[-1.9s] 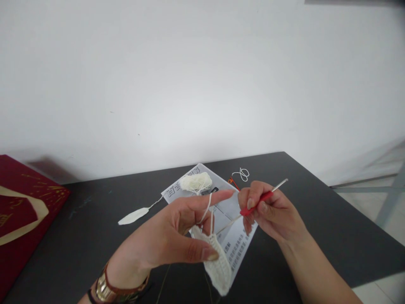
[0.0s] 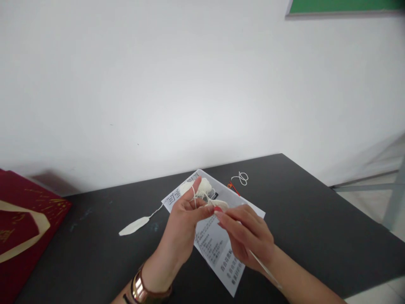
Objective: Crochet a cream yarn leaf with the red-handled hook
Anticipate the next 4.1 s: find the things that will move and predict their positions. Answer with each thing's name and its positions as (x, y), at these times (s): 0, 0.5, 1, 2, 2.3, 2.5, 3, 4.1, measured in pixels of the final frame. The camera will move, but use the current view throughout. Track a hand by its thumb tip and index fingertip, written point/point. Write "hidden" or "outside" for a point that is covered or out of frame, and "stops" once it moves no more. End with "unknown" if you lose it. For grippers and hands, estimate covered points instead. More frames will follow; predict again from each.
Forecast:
red-handled crochet hook: (233, 228) (253, 210) (252, 213) (245, 208) (240, 208) (242, 209) (243, 230) (236, 204)
cream crocheted leaf: (216, 204) (215, 233) (208, 249) (213, 226) (210, 220) (214, 215) (214, 205) (214, 214)
left hand: (217, 203)/(201, 177) (211, 228)/(211, 183) (203, 246)/(212, 193) (212, 223)/(202, 176) (211, 216)/(207, 188) (213, 209)/(191, 171) (210, 203)/(177, 173) (219, 210)/(192, 171)
right hand: (228, 226)/(219, 216) (247, 214)/(240, 210) (254, 215)/(245, 213) (243, 204)/(238, 201) (237, 205)/(235, 201) (236, 210)/(235, 206) (233, 230)/(227, 225) (235, 201)/(229, 199)

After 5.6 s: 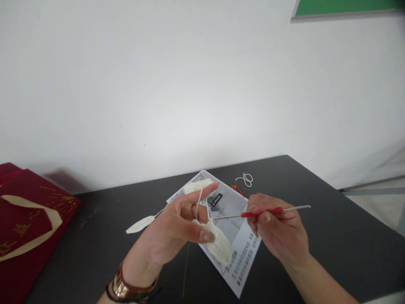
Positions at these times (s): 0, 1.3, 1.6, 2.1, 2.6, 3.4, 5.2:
red-handled crochet hook: (261, 213) (236, 205) (233, 205) (206, 186) (193, 177) (194, 178) (186, 170)
cream crocheted leaf: (217, 242) (220, 224) (221, 223) (201, 212) (189, 200) (188, 198) (184, 190)
small cream yarn ball: (198, 187) (198, 187) (198, 187) hidden hidden hidden (223, 188)
left hand: (213, 235)/(219, 188) (226, 226)/(219, 185) (226, 223)/(218, 183) (198, 197)/(195, 168) (186, 187)/(177, 156) (189, 188)/(181, 160) (181, 179)/(170, 156)
right hand: (261, 213)/(254, 211) (235, 199)/(230, 202) (232, 200)/(226, 201) (197, 189)/(196, 189) (181, 190)/(184, 179) (190, 202)/(184, 186) (217, 188)/(213, 176)

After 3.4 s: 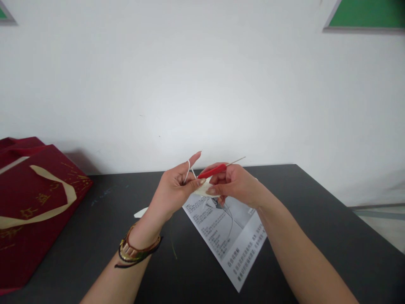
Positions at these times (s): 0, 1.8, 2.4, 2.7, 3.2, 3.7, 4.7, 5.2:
red-handled crochet hook: (212, 171) (203, 163) (212, 165) (214, 165) (218, 165) (229, 165) (234, 176) (240, 179)
cream crocheted leaf: (204, 188) (200, 181) (208, 187) (210, 186) (212, 185) (216, 186) (217, 189) (219, 191)
left hand: (207, 179)/(198, 153) (200, 170)/(189, 148) (205, 177)/(195, 149) (209, 177)/(196, 149) (211, 178)/(198, 150) (211, 184)/(197, 148) (210, 185)/(191, 148) (210, 186)/(193, 149)
right hand: (207, 192)/(200, 177) (226, 186)/(223, 174) (208, 169)/(200, 169) (208, 163)/(202, 171) (212, 163)/(207, 171) (224, 161)/(224, 162) (220, 178)/(221, 175) (225, 183)/(229, 180)

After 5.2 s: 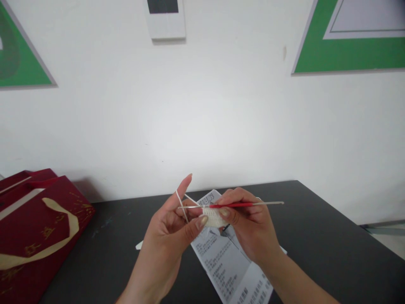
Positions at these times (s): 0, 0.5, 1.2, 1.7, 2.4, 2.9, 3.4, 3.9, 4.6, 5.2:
red-handled crochet hook: (232, 205) (231, 207) (230, 207) (231, 207) (231, 204) (231, 202) (231, 198) (227, 201) (225, 191) (220, 224)
cream crocheted leaf: (214, 218) (214, 220) (214, 221) (215, 220) (214, 218) (213, 213) (212, 210) (210, 211) (210, 212) (208, 201)
left hand: (206, 213)/(190, 177) (210, 212)/(188, 176) (209, 212)/(187, 176) (207, 212)/(187, 176) (206, 213)/(187, 178) (206, 208)/(187, 176) (211, 207)/(186, 173) (206, 202)/(185, 173) (204, 206)/(182, 172) (202, 200)/(190, 176)
right hand: (219, 210)/(222, 207) (218, 213)/(222, 210) (219, 211)/(223, 209) (221, 211)/(223, 208) (222, 209)/(224, 206) (220, 207)/(223, 204) (220, 201)/(224, 198) (216, 203)/(218, 201) (225, 182)/(221, 191) (214, 227)/(205, 218)

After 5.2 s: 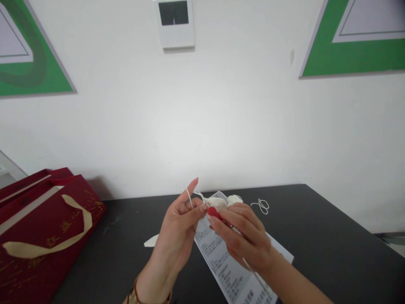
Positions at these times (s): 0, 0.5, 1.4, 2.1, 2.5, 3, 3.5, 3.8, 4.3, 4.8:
red-handled crochet hook: (227, 226) (233, 197) (238, 201) (255, 204) (268, 222) (239, 247) (238, 227) (221, 231) (248, 247) (274, 227)
cream crocheted leaf: (215, 203) (220, 224) (225, 239) (226, 246) (222, 238) (211, 210) (212, 201) (208, 201) (212, 203) (219, 224)
left hand: (210, 202)/(197, 178) (214, 217)/(202, 183) (222, 233)/(216, 192) (224, 237)/(219, 198) (219, 231)/(216, 197) (208, 207)/(193, 181) (205, 202)/(189, 180) (199, 203)/(179, 177) (207, 203)/(197, 183) (214, 220)/(214, 220)
right hand: (221, 228)/(213, 220) (234, 190)/(230, 197) (239, 193)/(237, 202) (255, 202)/(251, 209) (253, 228)/(245, 227) (231, 246)/(219, 240) (232, 228)/(220, 222) (228, 250)/(211, 236) (237, 241)/(223, 234) (257, 230)/(250, 227)

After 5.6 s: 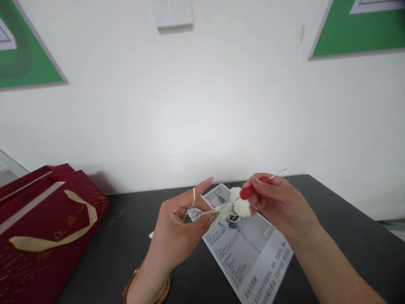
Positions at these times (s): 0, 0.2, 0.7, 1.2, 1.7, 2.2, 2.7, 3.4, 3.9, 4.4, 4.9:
red-handled crochet hook: (253, 188) (246, 187) (242, 190) (244, 191) (241, 222) (258, 202) (260, 208) (267, 212) (270, 215) (247, 195) (241, 194)
cream crocheted leaf: (223, 212) (218, 199) (216, 205) (217, 203) (214, 202) (214, 226) (206, 250) (204, 273) (204, 280) (215, 247) (225, 216)
left hand: (218, 212)/(221, 212) (214, 202)/(207, 176) (216, 205)/(213, 179) (217, 199)/(204, 176) (215, 202)/(201, 170) (210, 219)/(202, 174) (205, 242)/(213, 190) (207, 268)/(227, 215) (209, 275)/(233, 225) (218, 240)/(228, 209) (227, 211)/(222, 183)
right hand: (252, 180)/(247, 189) (243, 180)/(237, 186) (240, 183)/(234, 189) (241, 186)/(234, 188) (234, 223)/(222, 215) (253, 203)/(243, 201) (258, 210)/(249, 209) (270, 217)/(256, 218) (272, 225)/(260, 226) (245, 188)/(241, 196) (238, 185)/(232, 191)

